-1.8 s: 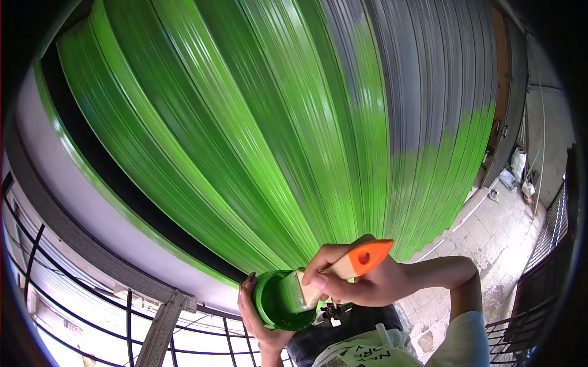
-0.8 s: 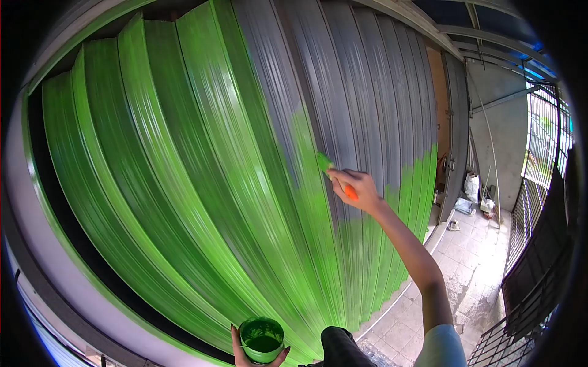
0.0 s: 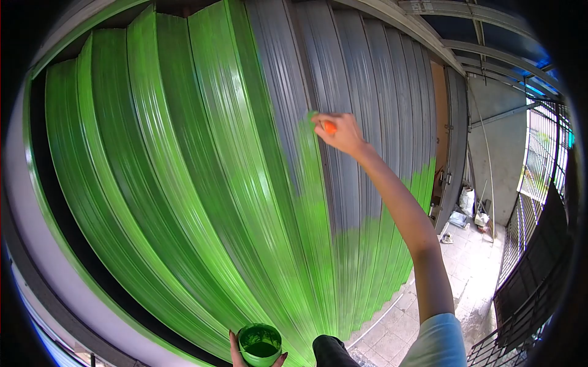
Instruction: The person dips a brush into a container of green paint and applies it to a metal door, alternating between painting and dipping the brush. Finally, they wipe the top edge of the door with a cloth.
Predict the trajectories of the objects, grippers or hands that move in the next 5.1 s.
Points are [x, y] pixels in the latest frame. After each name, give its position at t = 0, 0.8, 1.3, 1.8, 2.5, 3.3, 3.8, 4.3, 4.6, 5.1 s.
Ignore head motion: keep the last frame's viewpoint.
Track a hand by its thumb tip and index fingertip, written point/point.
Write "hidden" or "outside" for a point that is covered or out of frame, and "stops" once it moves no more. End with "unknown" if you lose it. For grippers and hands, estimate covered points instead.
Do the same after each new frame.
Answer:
paintbrush with orange-tipped handle: [322, 122] [328, 133] [339, 137] [335, 117] [341, 162] [344, 209] [341, 165] [343, 161] [344, 224] [346, 220]
green paint container: [259, 344] [260, 345] [261, 345] [260, 344] [261, 348] [265, 349] [273, 349] [291, 348] [287, 351] [285, 353]
left hand: [282, 356]/[233, 333] [283, 357]/[234, 333] [285, 357]/[236, 332] [287, 356]/[235, 332] [286, 360]/[238, 336] [288, 360]/[240, 335] [295, 361]/[250, 338] [312, 359]/[267, 334] [309, 364]/[261, 338] [307, 365]/[262, 340]
right hand: [316, 126]/[315, 121] [327, 132]/[325, 131] [348, 130]/[340, 129] [339, 113]/[333, 115] [346, 158]/[340, 157] [345, 204]/[343, 205] [343, 160]/[338, 158] [347, 157]/[341, 155] [347, 218]/[344, 220] [350, 214]/[346, 215]

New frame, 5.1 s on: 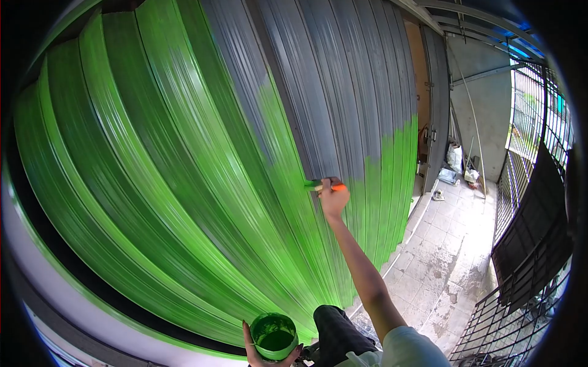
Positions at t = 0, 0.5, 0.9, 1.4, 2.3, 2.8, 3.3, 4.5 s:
paintbrush with orange-tipped handle: [322, 187] [324, 185] [325, 197] [329, 212] [321, 224] [324, 222] [329, 206] [334, 220]
right hand: [325, 180]/[322, 182] [326, 178]/[324, 180] [329, 192]/[324, 193] [332, 208]/[328, 208] [318, 224]/[318, 223] [321, 223]/[322, 221] [327, 207]/[326, 205] [339, 217]/[334, 215]

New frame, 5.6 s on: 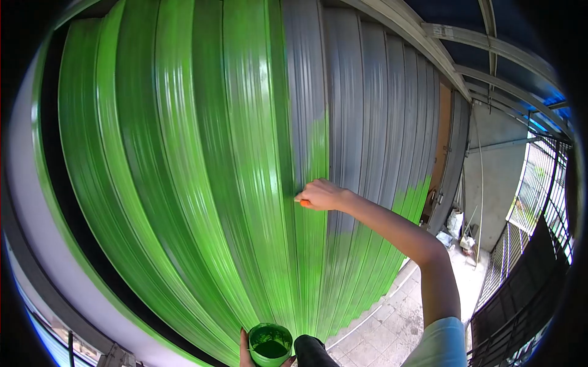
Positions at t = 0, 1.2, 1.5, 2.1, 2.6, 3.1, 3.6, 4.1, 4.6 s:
paintbrush with orange-tipped handle: [305, 199] [298, 132] [285, 284] [252, 350] [250, 364] [248, 352] [284, 357] [314, 265] [298, 185]
green paint container: [270, 345] [261, 346] [242, 341] [238, 359] outside [232, 366] [249, 341] [266, 310] [270, 319]
left hand: [289, 358]/[244, 332] [283, 358]/[234, 332] [263, 354]/[205, 326] [258, 365]/[198, 342] outside/[195, 357] outside/[190, 356] [264, 348]/[212, 331] [286, 321]/[233, 298] [292, 330]/[240, 307]
right hand: [305, 202]/[303, 200] [296, 135]/[294, 125] [292, 277]/[286, 271] outside/[250, 353] outside/[246, 364] outside/[240, 353] [295, 358]/[270, 360] [314, 274]/[302, 260] [301, 185]/[297, 181]

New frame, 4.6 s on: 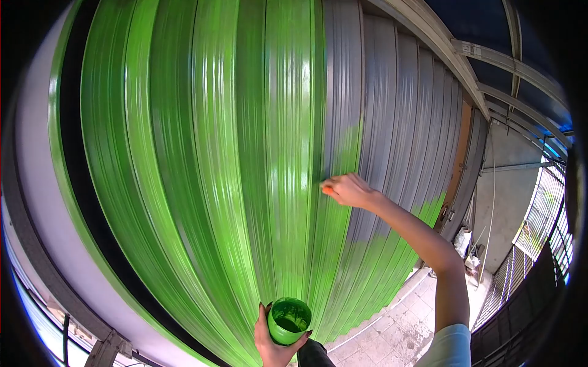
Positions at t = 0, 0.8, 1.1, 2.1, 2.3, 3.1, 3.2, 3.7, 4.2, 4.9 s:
paintbrush with orange-tipped handle: [327, 188] [322, 207] [326, 130] [327, 182] [331, 153] [334, 162] [333, 174] [338, 83] [327, 216] [345, 135]
green paint container: [288, 321] [288, 335] [292, 336] [293, 337] [292, 334] [296, 335] [296, 336] stops
left hand: [308, 334]/[259, 307] [306, 349]/[260, 321] [310, 349]/[265, 321] [311, 351]/[268, 321] [308, 348]/[267, 319] [313, 349]/[272, 320] [312, 350]/[271, 321] [310, 350]/[268, 322] stops
right hand: [330, 189]/[326, 184] [336, 211]/[325, 206] [333, 141]/[327, 133] [335, 189]/[329, 186] [331, 158]/[338, 162] [331, 165]/[338, 168] [329, 173]/[337, 177] [337, 79]/[338, 84] [323, 217]/[329, 219] [351, 143]/[349, 142]

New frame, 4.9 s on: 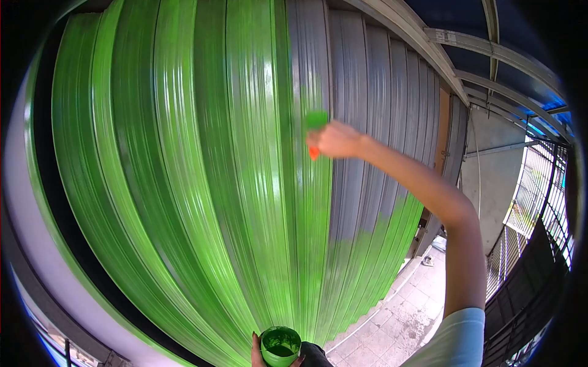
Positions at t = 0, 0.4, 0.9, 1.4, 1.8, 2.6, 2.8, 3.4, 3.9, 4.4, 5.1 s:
paintbrush with orange-tipped handle: [315, 136] [324, 134] [321, 128] [319, 116] [318, 220] [330, 225] [327, 270] [361, 208] outside outside outside
green paint container: [280, 346] [287, 345] [289, 344] [285, 346] [283, 351] [281, 356] [278, 355] [271, 353] [235, 363] outside outside
left hand: [298, 359]/[254, 335] [306, 358]/[261, 333] [307, 359]/[262, 334] [303, 358]/[258, 333] [301, 362]/[257, 338] [298, 366]/[256, 342] [295, 366]/[253, 342] [292, 366]/[241, 339] outside/[199, 345] outside/[201, 357] outside/[197, 354]
right hand: [322, 143]/[320, 142] [322, 135]/[332, 134] [326, 140]/[324, 135] [316, 120]/[323, 119] [317, 228]/[321, 226] [334, 233]/[328, 226] [330, 278]/[327, 274] [371, 208]/[368, 205] outside outside outside

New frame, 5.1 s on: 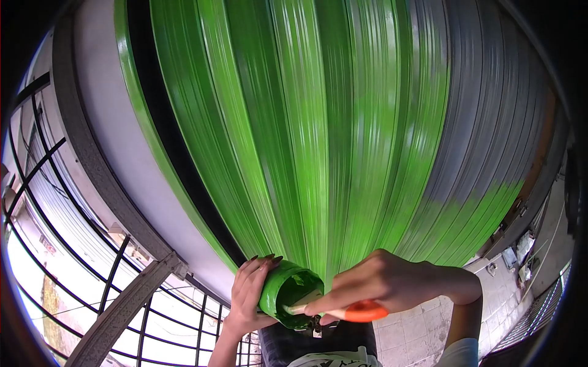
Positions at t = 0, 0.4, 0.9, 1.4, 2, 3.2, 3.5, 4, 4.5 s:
paintbrush with orange-tipped handle: [326, 308] [348, 282] [388, 267] [404, 248] [460, 130] [443, 59] [440, 52] [435, 49] outside
green paint container: [290, 295] [293, 279] [340, 249] [350, 236] [366, 201] [348, 222] [338, 232] [344, 234] [362, 223]
left hand: [289, 303]/[266, 262] [301, 300]/[269, 251] [348, 268]/[316, 222] [360, 255]/[322, 208] [382, 228]/[336, 173] [368, 245]/[325, 198] [359, 254]/[316, 211] [363, 257]/[320, 208] [375, 246]/[349, 205]
right hand: [334, 318]/[316, 315] [351, 294]/[347, 289] [397, 280]/[388, 266] [413, 262]/[407, 245] [463, 147]/[460, 122] [437, 36]/[438, 34] [437, 50]/[435, 45] [433, 53]/[431, 49] outside

